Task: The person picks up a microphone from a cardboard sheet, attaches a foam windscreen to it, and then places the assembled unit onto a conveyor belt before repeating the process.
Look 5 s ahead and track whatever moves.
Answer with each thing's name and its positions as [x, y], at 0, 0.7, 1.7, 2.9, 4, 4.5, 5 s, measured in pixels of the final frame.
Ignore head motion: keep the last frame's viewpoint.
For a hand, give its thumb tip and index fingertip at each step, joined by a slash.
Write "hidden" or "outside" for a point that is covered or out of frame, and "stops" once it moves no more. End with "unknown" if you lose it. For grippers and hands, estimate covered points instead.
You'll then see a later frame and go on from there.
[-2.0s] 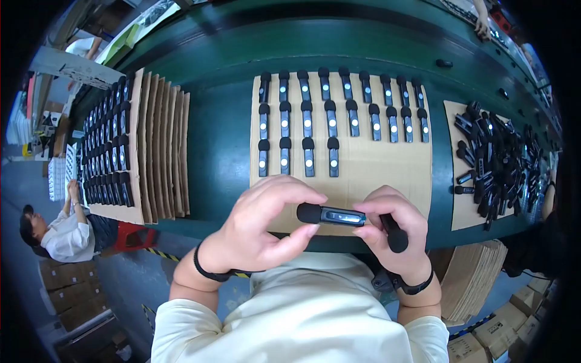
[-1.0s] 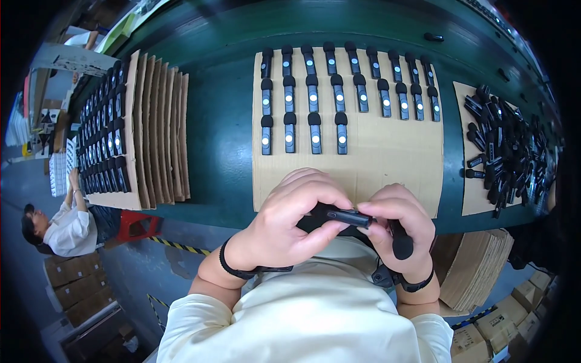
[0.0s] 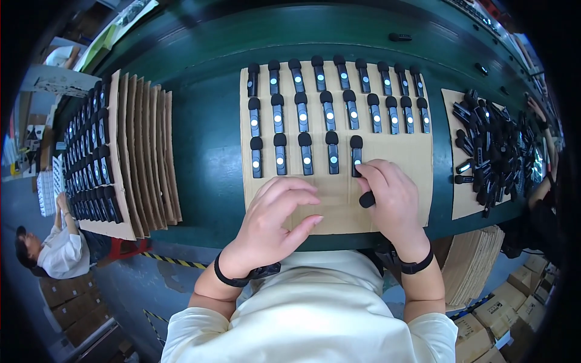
black microphone with foam tip: [369, 198] [347, 221] [350, 233] [354, 230] [379, 166] [380, 152] [380, 152]
black microphone with foam tip: [399, 37] [399, 37] [399, 37] [399, 37] [399, 37] [399, 37] [265, 23]
left hand: [316, 219]/[314, 202] [329, 239]/[329, 215] [335, 242]/[336, 218] [342, 236]/[343, 216] [211, 137]/[209, 123] [217, 70]/[217, 67] [247, 44]/[243, 37]
right hand: [363, 183]/[363, 170] [349, 227]/[353, 200] [348, 239]/[354, 222] [353, 241]/[364, 219] [384, 190]/[383, 176] [396, 179]/[395, 162] [447, 74]/[443, 61]

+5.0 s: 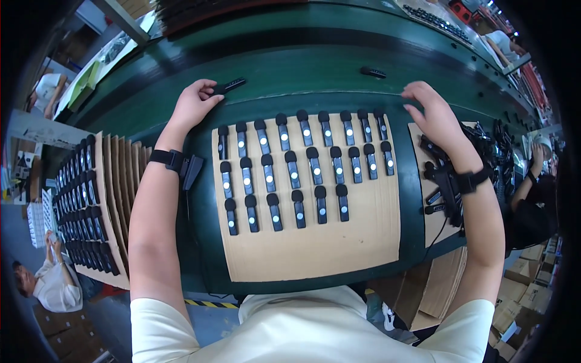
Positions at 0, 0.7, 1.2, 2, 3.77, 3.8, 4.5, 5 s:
black microphone with foam tip: [229, 86] [204, 95] [295, 262] [309, 295] [360, 201] stops
black microphone with foam tip: [373, 73] [392, 75] [385, 252] [352, 309] [371, 239] [371, 240] [329, 280] [327, 283]
left hand: [218, 96]/[214, 88] [195, 109]/[192, 106] [283, 262]/[279, 248] [305, 293]/[305, 280] [300, 271]/[302, 258] [302, 272]/[303, 258] [315, 285]/[315, 268] [317, 285]/[318, 268]
right hand: [412, 108]/[408, 95] [398, 91]/[396, 82] [375, 242]/[370, 223] [323, 292]/[328, 280] [367, 221]/[368, 211] [367, 222]/[369, 211] [332, 280]/[335, 262] [325, 282]/[333, 267]

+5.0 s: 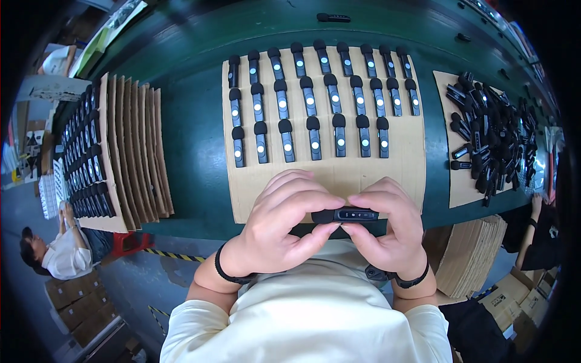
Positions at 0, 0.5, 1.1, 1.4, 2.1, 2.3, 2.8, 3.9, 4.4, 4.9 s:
black microphone with foam tip: [346, 215] [345, 216] [348, 215] [355, 204] [401, 147] [400, 136] stops
black microphone with foam tip: [333, 18] [333, 18] [333, 18] [333, 18] [333, 18] [333, 18] [333, 18] [216, 7] [291, 162] [340, 210]
black microphone with foam tip: [463, 37] [463, 37] [463, 37] [463, 37] [463, 37] [463, 37] [463, 37] [428, 59] [431, 64] [431, 64]
left hand: [333, 226]/[335, 201] [333, 226]/[334, 204] [338, 223]/[339, 202] [333, 215]/[339, 195] [203, 149]/[200, 138] [190, 133]/[188, 127] [194, 69]/[194, 70] [213, 46]/[209, 40] [270, 174]/[258, 150] [329, 231]/[329, 206]
right hand: [342, 224]/[353, 201] [342, 223]/[353, 203] [351, 227]/[362, 204] [358, 217]/[363, 202] [406, 172]/[407, 162] [407, 161]/[408, 151] [448, 119]/[444, 97] [438, 73]/[433, 60] [409, 169]/[408, 136] [348, 230]/[357, 205]

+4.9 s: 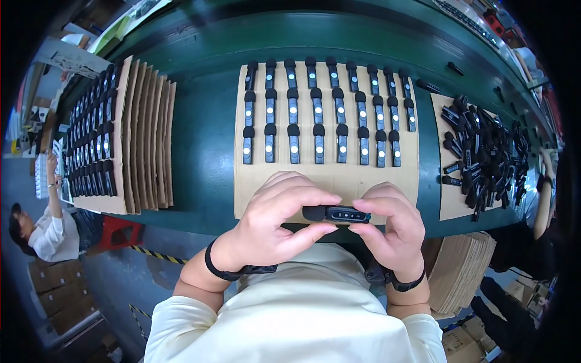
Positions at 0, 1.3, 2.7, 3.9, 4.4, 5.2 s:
black microphone with foam tip: [337, 214] [345, 210] [342, 214] [411, 148] stops
black microphone with foam tip: [428, 86] [428, 86] [428, 86] [428, 86] [429, 85] [368, 32]
left hand: [329, 226]/[331, 200] [332, 220]/[341, 199] [323, 216]/[333, 196] [249, 169]/[246, 157] [250, 166]/[250, 155] [228, 168]/[226, 161]
right hand: [346, 227]/[357, 201] [345, 222]/[354, 198] [339, 218]/[344, 193] [412, 173]/[414, 166] [434, 108]/[433, 92] [374, 41]/[366, 30]

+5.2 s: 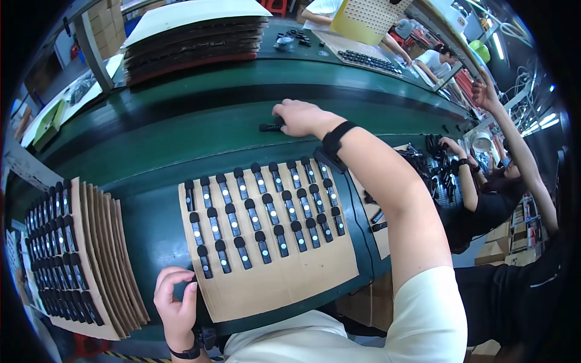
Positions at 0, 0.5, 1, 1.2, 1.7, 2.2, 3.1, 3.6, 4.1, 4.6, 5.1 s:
black microphone with foam tip: [281, 120] [268, 130] [277, 166] [309, 275] [329, 299] [336, 295] [333, 296] [312, 289] [301, 283] [294, 281] [270, 301]
black microphone with foam tip: [271, 128] [259, 131] [248, 175] [266, 280] [285, 301] [294, 297] [290, 299] [250, 302] [215, 298] [217, 291] [214, 288]
left hand: [193, 283]/[190, 278] [201, 285]/[195, 279] [213, 294]/[208, 285] [257, 299]/[251, 283] [278, 308]/[271, 293] [288, 306]/[283, 291] [292, 306]/[289, 292] [247, 312]/[249, 301] [214, 310]/[213, 300] [220, 309]/[215, 296] [259, 317]/[249, 297]
right hand: [287, 126]/[279, 116] [271, 138]/[267, 127] [261, 180]/[255, 170] [285, 284]/[273, 272] [296, 305]/[291, 291] [305, 303]/[304, 286] [301, 302]/[305, 290] [302, 290]/[299, 279] [306, 282]/[293, 275] [300, 286]/[292, 273] [281, 302]/[272, 292]

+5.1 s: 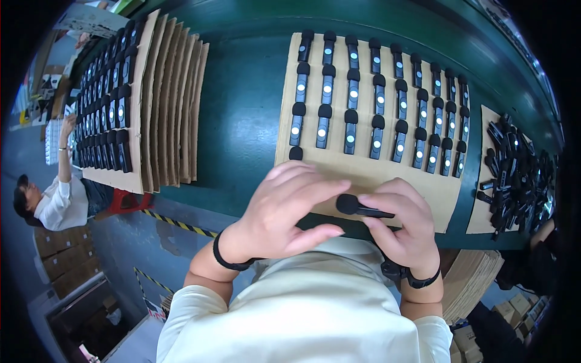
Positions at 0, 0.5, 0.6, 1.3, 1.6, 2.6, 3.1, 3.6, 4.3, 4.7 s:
black microphone with foam tip: [364, 208] [368, 220] [371, 221] [374, 220] [372, 217] [320, 175] stops
left hand: [333, 222]/[338, 189] [350, 226]/[359, 206] [353, 227]/[361, 205] [353, 225]/[358, 207] [351, 220]/[355, 201] [287, 180]/[273, 137] [289, 183]/[278, 138] [282, 167]/[272, 126] [228, 198]/[210, 167] [218, 192]/[201, 166]
right hand: [368, 216]/[368, 198] [362, 225]/[374, 207] [365, 224]/[375, 207] [366, 224]/[377, 205] [366, 221]/[380, 203] [327, 207]/[318, 194] [335, 207]/[329, 190] [371, 209]/[371, 197] [469, 218]/[483, 208] [466, 212]/[482, 203]

